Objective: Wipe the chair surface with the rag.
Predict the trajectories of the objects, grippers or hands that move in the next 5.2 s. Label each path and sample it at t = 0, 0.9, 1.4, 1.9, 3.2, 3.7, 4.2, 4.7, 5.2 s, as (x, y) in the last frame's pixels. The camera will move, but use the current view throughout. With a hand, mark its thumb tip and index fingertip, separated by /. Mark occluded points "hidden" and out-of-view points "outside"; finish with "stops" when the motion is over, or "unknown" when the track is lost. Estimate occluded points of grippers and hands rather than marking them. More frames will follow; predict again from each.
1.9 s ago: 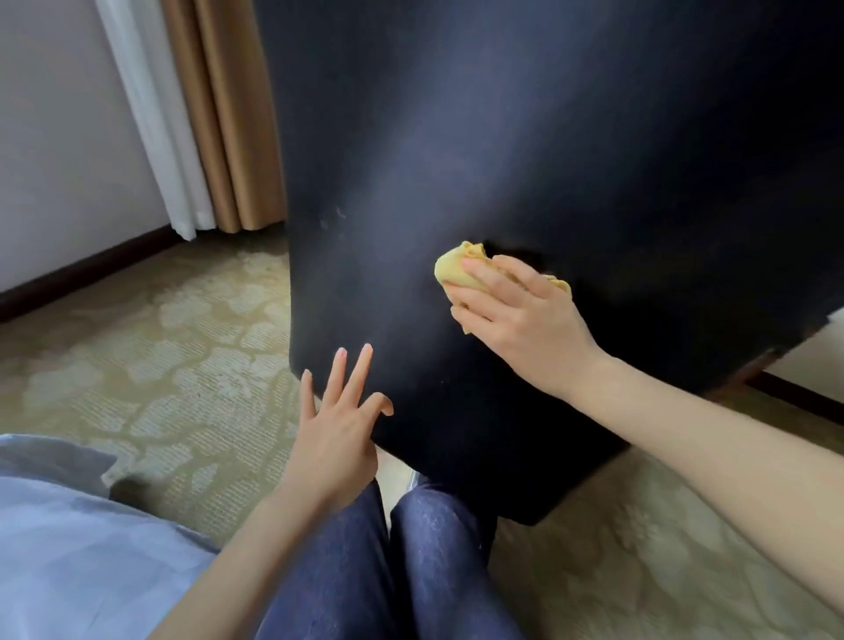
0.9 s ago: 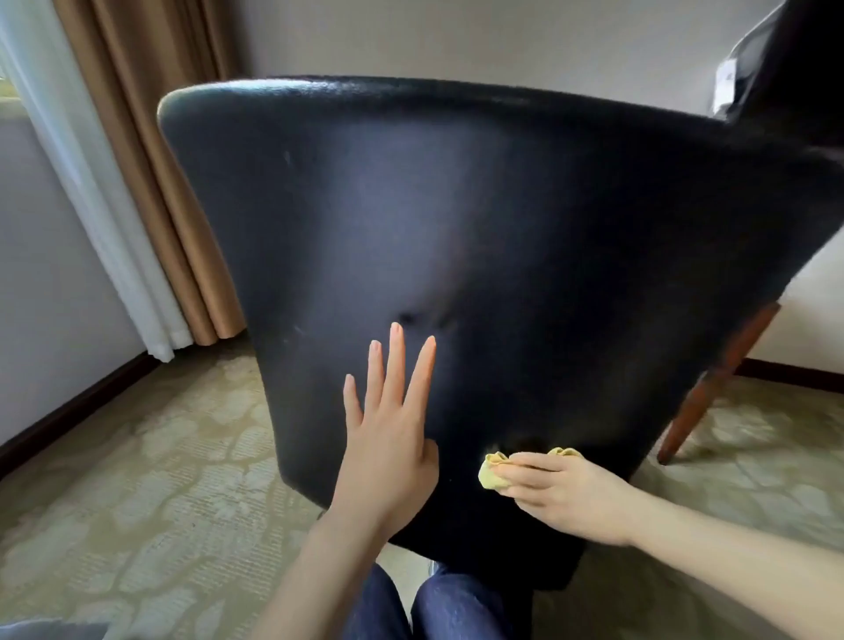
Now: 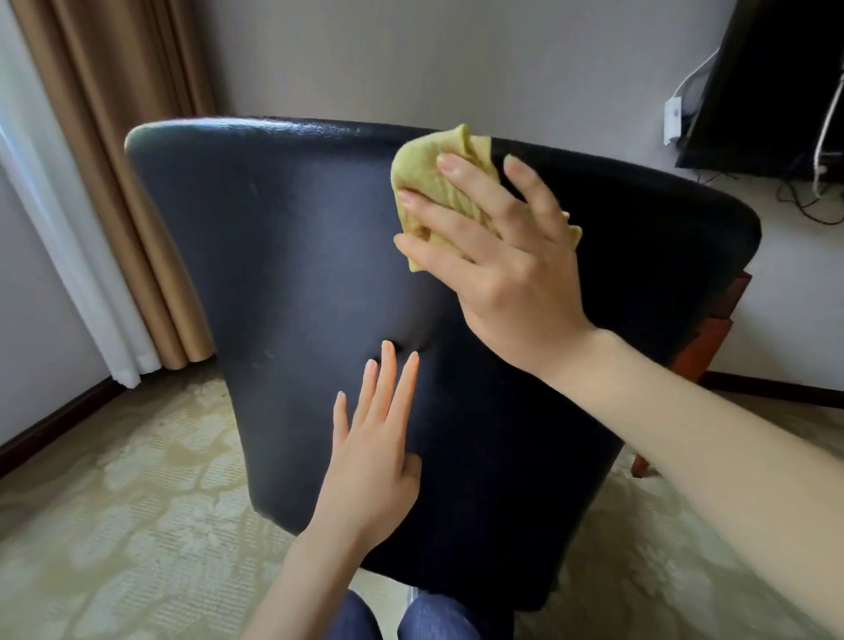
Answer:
yellow rag: (446, 191) (479, 392) (306, 195) (184, 265) (596, 197) (543, 165) (536, 147) (534, 157) (511, 168)
left hand: (389, 449)/(407, 353) (357, 426)/(353, 335) (353, 447)/(347, 361) (272, 478)/(252, 400) (448, 275)/(456, 126) (435, 122)/(427, 137) (475, 95)/(428, 130) (477, 104)/(433, 144) (443, 121)/(417, 147)
right hand: (433, 220)/(411, 228) (489, 414)/(467, 411) (299, 225)/(298, 240) (205, 310)/(178, 289) (629, 225)/(555, 233) (559, 141)/(500, 112) (517, 142)/(497, 121) (519, 154)/(497, 140) (510, 180)/(490, 145)

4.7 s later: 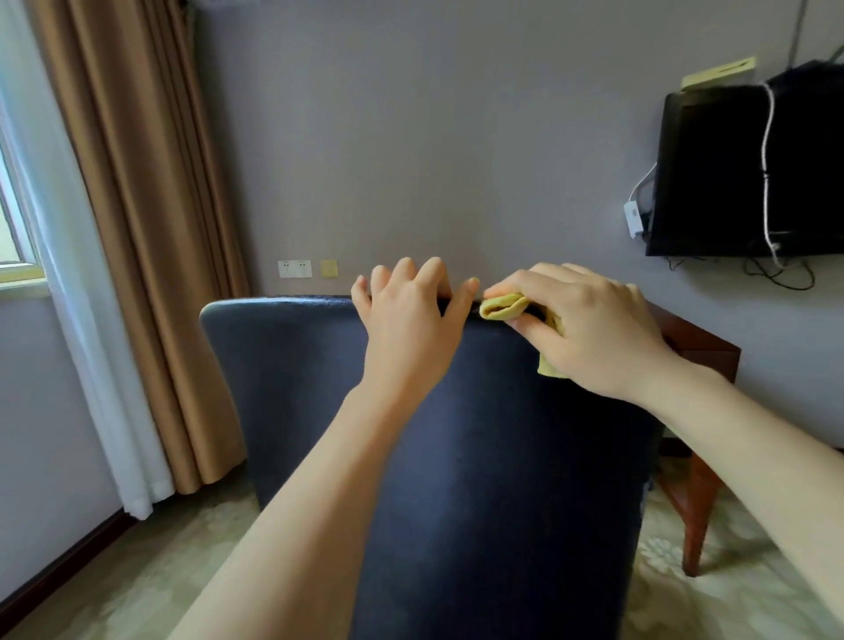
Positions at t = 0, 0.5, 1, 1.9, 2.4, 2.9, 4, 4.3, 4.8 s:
yellow rag: (514, 311) (498, 319) (503, 299) (499, 321) (517, 303) (514, 290) (648, 299) (684, 285) (839, 277)
left hand: (467, 274)/(437, 303) (444, 291)/(425, 306) (441, 292)/(417, 314) (439, 303)/(421, 322) (436, 305)/(433, 306) (422, 311)/(418, 315) (634, 302)/(625, 277) (674, 276)/(667, 268) (816, 273)/(833, 258)
right hand: (502, 310)/(485, 301) (499, 327)/(480, 305) (504, 324)/(478, 293) (485, 306)/(456, 312) (488, 311)/(463, 289) (485, 301)/(470, 273) (651, 307)/(608, 279) (694, 301)/(673, 272) outside

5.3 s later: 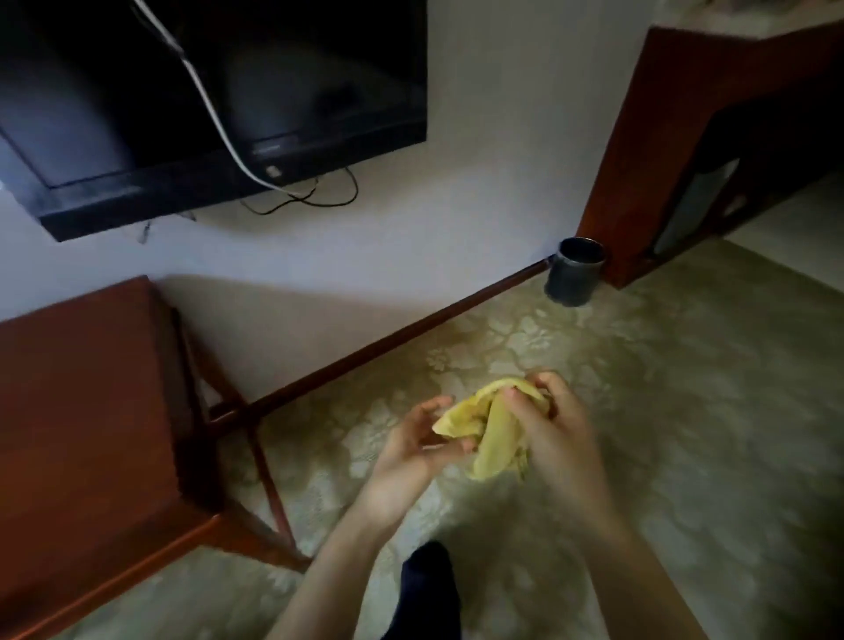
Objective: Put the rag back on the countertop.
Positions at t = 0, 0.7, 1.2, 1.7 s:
yellow rag: (492, 422) (677, 226) (739, 134) (791, 9)
left hand: (479, 446)/(462, 408) (663, 235)/(669, 227) (732, 152)/(744, 134) (772, 48)/(795, 3)
right hand: (503, 390)/(509, 394) (691, 204)/(666, 214) (731, 143)/(736, 133) (796, 2)/outside

